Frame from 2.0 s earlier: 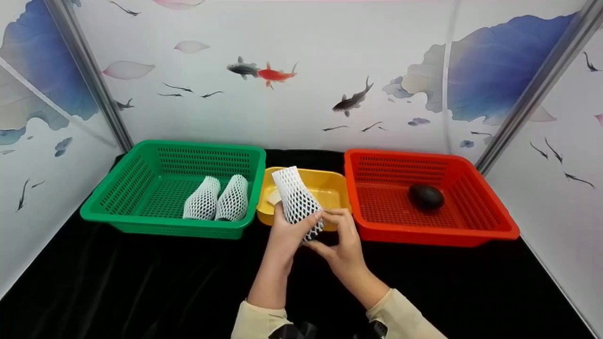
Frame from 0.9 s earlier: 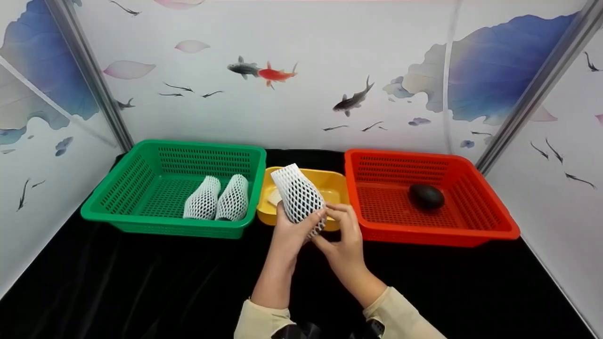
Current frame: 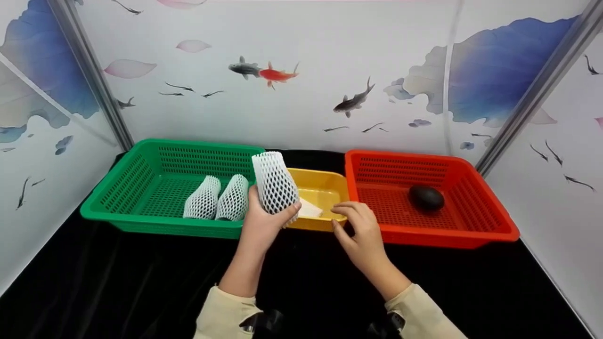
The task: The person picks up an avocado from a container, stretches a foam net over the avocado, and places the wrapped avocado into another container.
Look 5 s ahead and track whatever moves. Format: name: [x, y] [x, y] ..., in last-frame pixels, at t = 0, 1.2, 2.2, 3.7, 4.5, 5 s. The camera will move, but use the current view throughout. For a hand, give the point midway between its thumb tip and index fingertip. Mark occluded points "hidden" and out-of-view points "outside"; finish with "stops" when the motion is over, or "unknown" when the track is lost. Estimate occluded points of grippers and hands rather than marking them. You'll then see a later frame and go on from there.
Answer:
avocado wrapped in white foam net: [276, 186] [234, 167] [194, 167] [192, 181] stops
left hand: [285, 192] [230, 179] [188, 181] [177, 196] [177, 194] [175, 191]
right hand: [336, 216] [364, 223] [249, 232] [240, 219] stops

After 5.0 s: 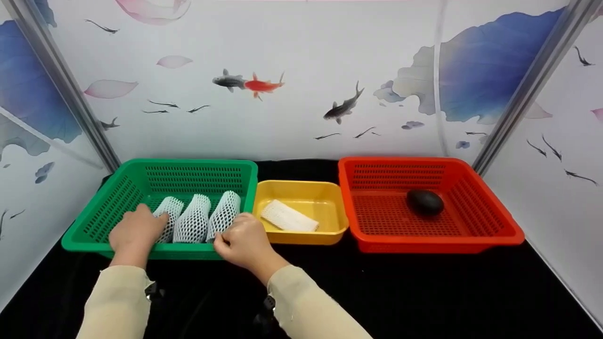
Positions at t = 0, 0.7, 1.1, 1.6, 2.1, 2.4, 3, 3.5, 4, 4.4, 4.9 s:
avocado wrapped in white foam net: [167, 215] [150, 226] stops
left hand: [163, 213] [159, 212] [162, 208] [192, 203] [221, 209] [238, 210] [273, 207] [297, 211] [317, 219] [321, 218] [328, 222]
right hand: [231, 242] [231, 242] [231, 241] [235, 234] [275, 230] [301, 228] [355, 216] [388, 211] [408, 209] [422, 207] [428, 203]

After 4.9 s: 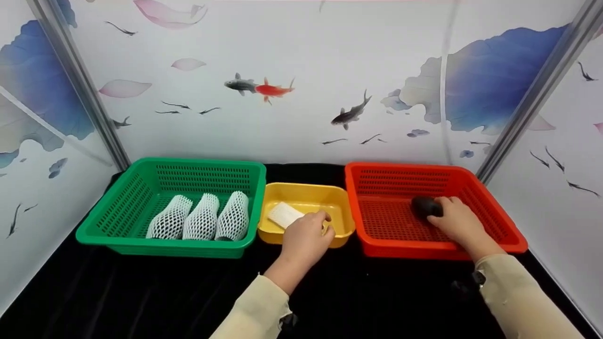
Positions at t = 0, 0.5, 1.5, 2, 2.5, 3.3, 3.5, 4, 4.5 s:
dark avocado: [427, 207] [424, 209] [424, 210] [423, 214] [426, 216] [405, 218] [399, 219] [379, 227] [352, 241]
left hand: [335, 225] [334, 226] [328, 224] [327, 222] [326, 223] [329, 228] [330, 230] [323, 241] [326, 246]
right hand: [433, 209] [430, 212] [423, 217] [421, 219] [423, 220] [402, 217] [395, 220] [376, 228] [354, 239]

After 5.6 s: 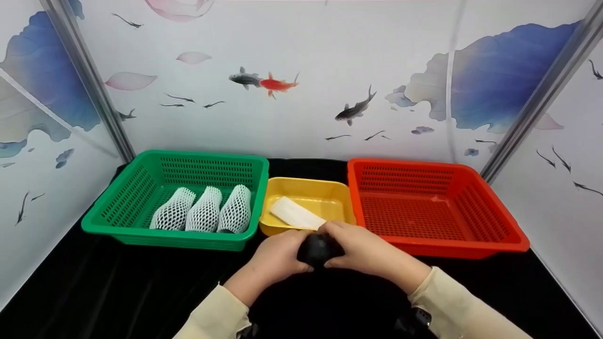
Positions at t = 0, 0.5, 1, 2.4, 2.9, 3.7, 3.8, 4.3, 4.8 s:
left hand: [319, 254] [312, 255] [309, 251] [308, 243] [309, 230] [309, 217] [309, 218] [312, 220] [309, 213]
right hand: [326, 250] [324, 256] [321, 255] [322, 250] [325, 237] [323, 234] stops

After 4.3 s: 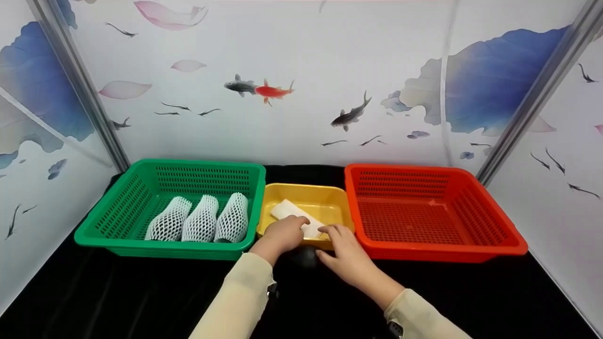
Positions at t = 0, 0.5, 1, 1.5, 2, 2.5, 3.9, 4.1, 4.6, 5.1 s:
white foam net sleeve: [297, 217] [301, 219] [309, 213] [306, 199] [294, 204] [292, 223] [305, 257] [306, 260] [287, 253] [276, 248]
left hand: [310, 227] [307, 220] [309, 214] [308, 210] [303, 214] [298, 222] [321, 247] [318, 246] [290, 234] [270, 232]
right hand: [322, 241] [321, 239] [323, 232] [325, 225] [329, 225] [325, 228] [320, 238] [320, 241] [328, 241] [316, 259]

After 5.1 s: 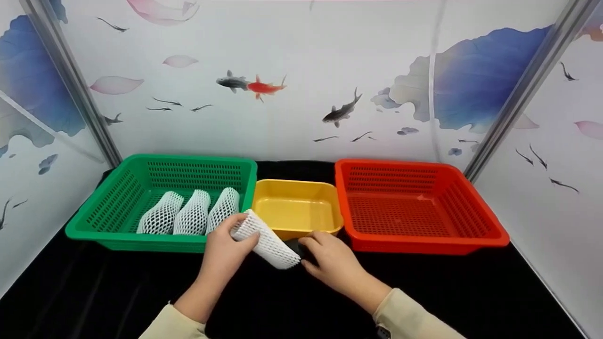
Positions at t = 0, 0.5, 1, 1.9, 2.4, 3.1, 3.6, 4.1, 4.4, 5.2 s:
dark avocado: [299, 250] [299, 252] [297, 251] [307, 250] [312, 246] [312, 246] [306, 247] [301, 250] [299, 249] [298, 242]
white foam net sleeve: [266, 240] [256, 235] [249, 233] [244, 230] [247, 232] [247, 229] [244, 222] [247, 223] [248, 223] [263, 217]
left hand: [260, 225] [245, 222] [236, 225] [229, 220] [231, 225] [229, 216] [238, 208] [258, 211] [266, 213] [291, 217]
right hand: [305, 251] [300, 256] [297, 253] [313, 248] [319, 244] [316, 245] [310, 247] [303, 250] [301, 249] [304, 245]

